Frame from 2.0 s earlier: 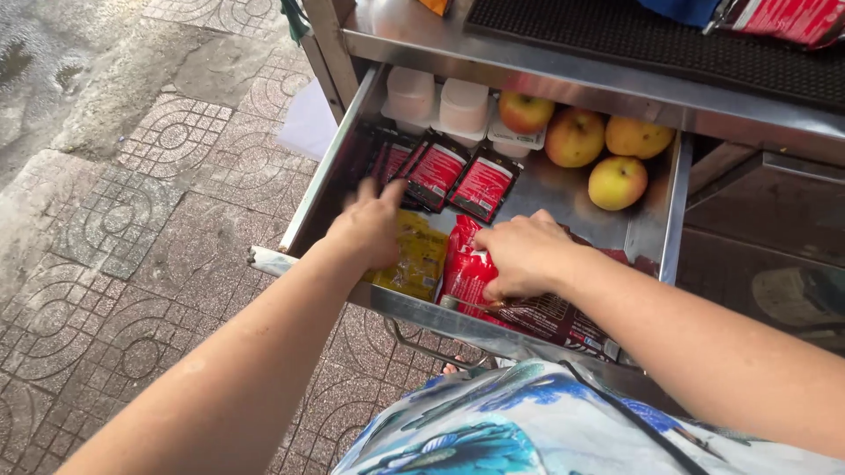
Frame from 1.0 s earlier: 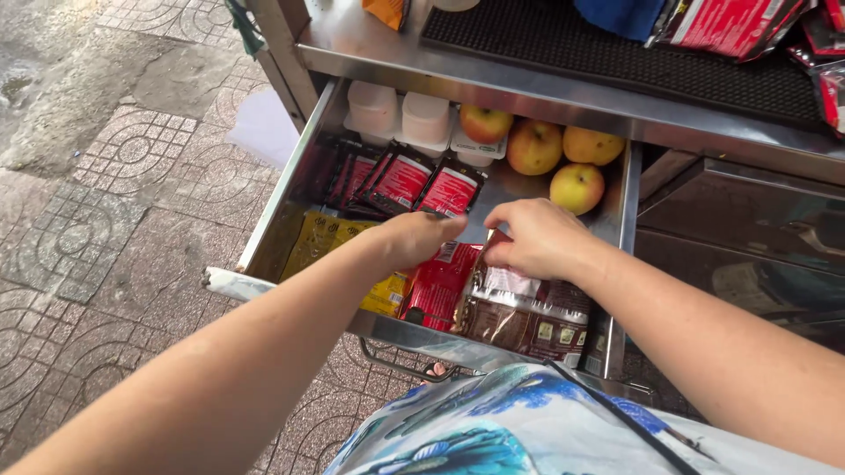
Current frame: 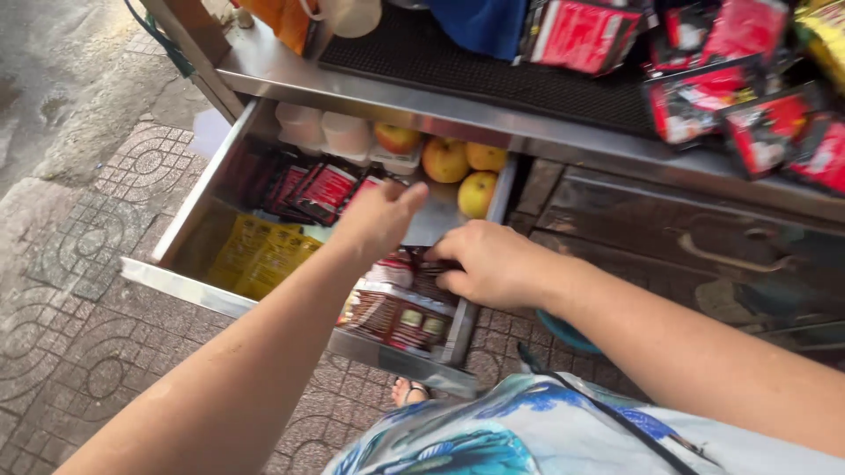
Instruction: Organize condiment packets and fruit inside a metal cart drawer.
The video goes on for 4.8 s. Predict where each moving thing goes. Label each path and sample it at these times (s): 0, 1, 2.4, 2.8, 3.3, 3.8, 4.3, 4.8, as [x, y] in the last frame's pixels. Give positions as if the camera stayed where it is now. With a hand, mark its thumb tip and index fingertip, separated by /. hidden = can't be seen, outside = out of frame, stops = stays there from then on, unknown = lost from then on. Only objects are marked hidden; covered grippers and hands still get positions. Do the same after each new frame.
dark brown noodle packet: [400, 306] hidden hidden hidden hidden hidden [424, 271] [424, 271]
gold Van Tam packet: hidden [772, 49] [759, 72] [758, 72] [801, 65] [793, 69] [749, 110] [638, 148]
green and orange Knorr sachet: hidden outside [830, 31] [827, 22] outside outside [813, 43] [664, 104]
green and red Knorr sachet: hidden outside outside outside outside outside outside [732, 33]
left hand: [427, 193]/[403, 198] [714, 79]/[718, 69] [816, 48]/[770, 27] [788, 49]/[748, 19] [819, 21]/outside [802, 22]/[752, 3] [739, 51]/[724, 15] [574, 12]/[628, 42]
right hand: [448, 285]/[431, 267] [808, 71]/[803, 74] outside outside outside outside outside [716, 106]/[716, 81]

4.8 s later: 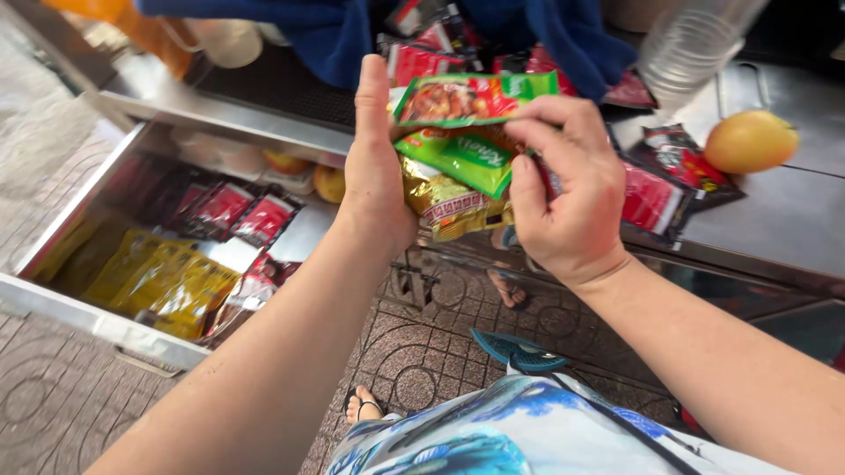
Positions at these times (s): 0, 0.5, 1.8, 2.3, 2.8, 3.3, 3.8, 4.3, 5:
gold Van Tam packet: [449, 195] [515, 195] [435, 206] [256, 241] [242, 249] [237, 253] [237, 253] [236, 256] [212, 256]
green and orange Knorr sachet: [459, 156] [538, 171] [443, 173] [254, 212] [241, 221] [236, 227] [235, 230] [234, 233] [222, 234]
green and red Knorr sachet: [475, 99] [534, 104] [424, 93] [213, 162] [206, 184] [199, 188] [194, 193] [196, 194] [202, 183]
yellow-red apple: [750, 141] [750, 141] [567, 117] [306, 176] [321, 182] [328, 189] [337, 197] [321, 197] hidden
left hand: [380, 62]/[456, 89] [504, 93]/[505, 92] [382, 93]/[392, 89] [206, 157]/[214, 157] [216, 176]/[225, 178] [209, 180]/[225, 184] [198, 189]/[213, 194] [202, 189]/[216, 193] [186, 158]/[243, 187]
right hand: [523, 159]/[516, 135] [635, 121]/[633, 117] [533, 128]/[585, 82] [350, 198]/[357, 139] [341, 186]/[374, 158] [356, 205]/[376, 168] [361, 221]/[383, 174] [353, 208]/[374, 166] [256, 235]/[253, 157]

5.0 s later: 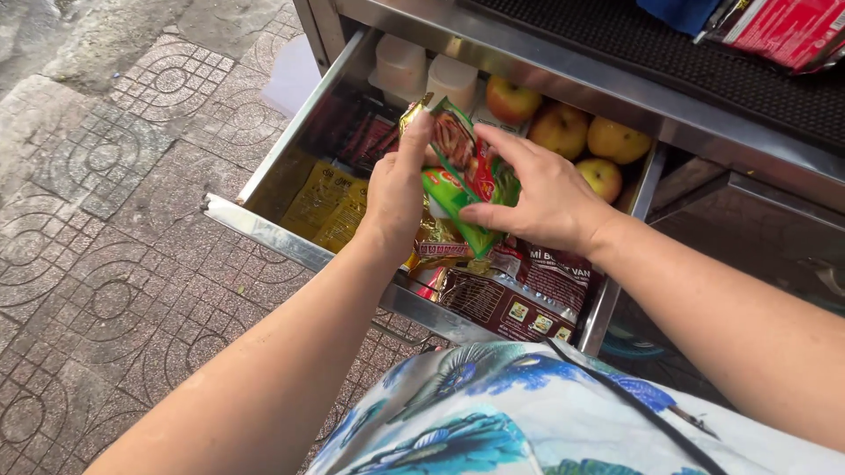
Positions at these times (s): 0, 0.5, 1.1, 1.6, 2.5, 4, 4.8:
gold Van Tam packet: [433, 231] [385, 187] [432, 207] [430, 184] [498, 297] [507, 300] [512, 286]
green and orange Knorr sachet: [456, 208] [415, 152] [449, 188] [507, 174] [532, 200] [501, 246] [507, 214]
green and red Knorr sachet: [465, 152] [522, 177] [510, 168] [573, 150] [588, 127] [524, 168] [548, 158]
left hand: [420, 119]/[453, 157] [384, 139]/[384, 129] [454, 172]/[442, 165] [434, 161]/[413, 128] [567, 281]/[564, 244] [436, 161]/[465, 196] [466, 160]/[487, 206]
right hand: [472, 212]/[480, 126] [554, 179]/[537, 168] [526, 160]/[517, 134] [596, 149]/[568, 114] [615, 130]/[585, 104] [554, 166]/[529, 135] [574, 160]/[582, 131]

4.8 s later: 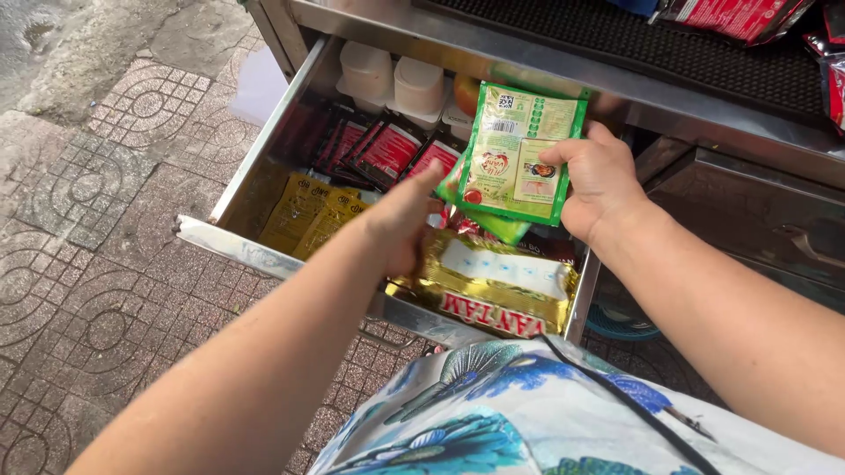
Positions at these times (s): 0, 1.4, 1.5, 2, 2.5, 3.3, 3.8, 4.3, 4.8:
green and orange Knorr sachet: [486, 211] [400, 167] [411, 160] [420, 170] [410, 135] [421, 144] [455, 141] [476, 148] [475, 148]
green and red Knorr sachet: [522, 153] [486, 170] [490, 170] [507, 169] [458, 75] [429, 97] [443, 96] [467, 99] [464, 100]
left hand: [440, 160]/[467, 204] [364, 143]/[387, 155] [381, 165]/[391, 144] [421, 155]/[407, 127] [392, 90]/[397, 95] [416, 156]/[410, 140] [409, 122]/[432, 128] [431, 139]/[447, 134] [430, 145]/[445, 138]
right hand: [547, 153]/[553, 124] [514, 178]/[509, 143] [512, 176]/[516, 134] [508, 123]/[505, 119] [495, 107]/[494, 98] [452, 142]/[440, 145] [496, 142]/[473, 129] [520, 152]/[492, 131] [520, 157]/[495, 128]

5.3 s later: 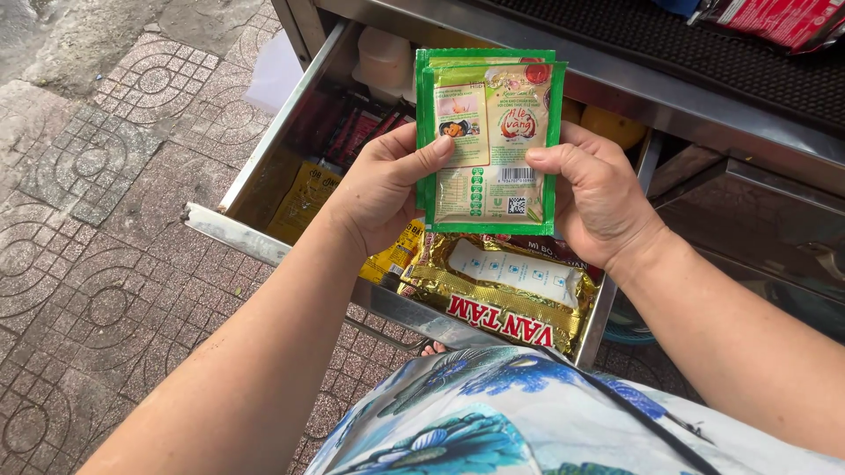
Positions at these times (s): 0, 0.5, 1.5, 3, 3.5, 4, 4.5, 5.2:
bunch of yellow seasoning packets: [388, 253] [388, 253] [388, 253] [388, 253] [388, 253] [388, 253] [390, 249] [337, 232]
green and orange Knorr sachet: [492, 148] [531, 139] [531, 130] [469, 188] [473, 176] [487, 177] [495, 180] [372, 137]
green and red Knorr sachet: [478, 86] [416, 101] [424, 108] [470, 140] [473, 112] [473, 124] [482, 126] [357, 96]
left hand: [448, 138]/[460, 134] [400, 120]/[404, 114] [406, 125]/[412, 117] [467, 186]/[464, 143] [455, 163]/[455, 130] [361, 237]/[362, 171] [359, 247]/[349, 180] [399, 235]/[394, 198]
right hand: [535, 153]/[509, 128] [573, 147]/[556, 133] [573, 137]/[545, 114] [494, 186]/[474, 80] [486, 176]/[487, 140] [494, 174]/[493, 150] [504, 173]/[502, 148] [398, 120]/[395, 105]

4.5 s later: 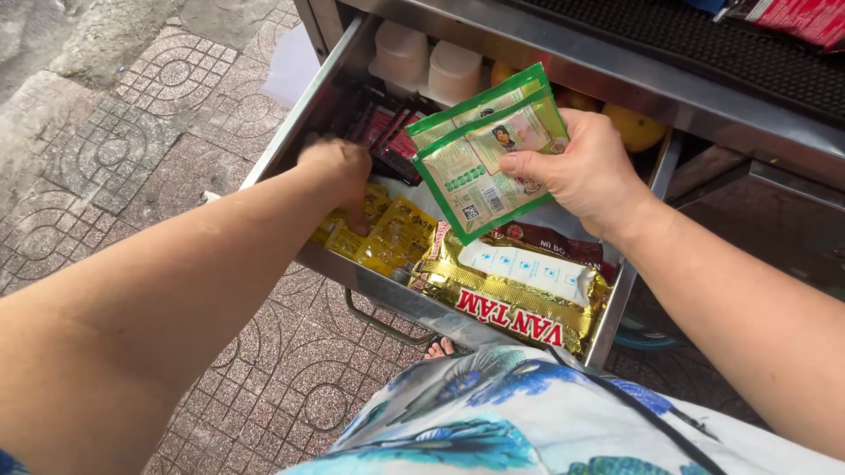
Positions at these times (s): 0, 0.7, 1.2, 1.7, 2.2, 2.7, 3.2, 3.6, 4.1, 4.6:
bunch of yellow seasoning packets: [378, 231] [341, 215] [297, 197] [317, 198] [337, 211] [347, 231] [384, 200] stops
green and orange Knorr sachet: [491, 168] [375, 125] [317, 189] stops
green and red Knorr sachet: [478, 112] [360, 83] [298, 184] stops
left hand: [361, 237]/[353, 170] [400, 226]/[396, 189] [402, 225]/[384, 186] [406, 230]/[379, 201] [379, 212]/[373, 211] [361, 212]/[348, 202] [430, 167]/[428, 137] [490, 181]/[489, 150] [521, 179]/[520, 149] [408, 39]/[411, 21]
right hand: [505, 163]/[503, 138] [400, 110]/[398, 95] [362, 149]/[354, 124] [367, 155]/[364, 155] [407, 143]/[394, 137] [427, 209]/[410, 199] [477, 152]/[476, 171] [531, 183]/[533, 185] [698, 52]/[683, 40] [600, 72]/[588, 72]

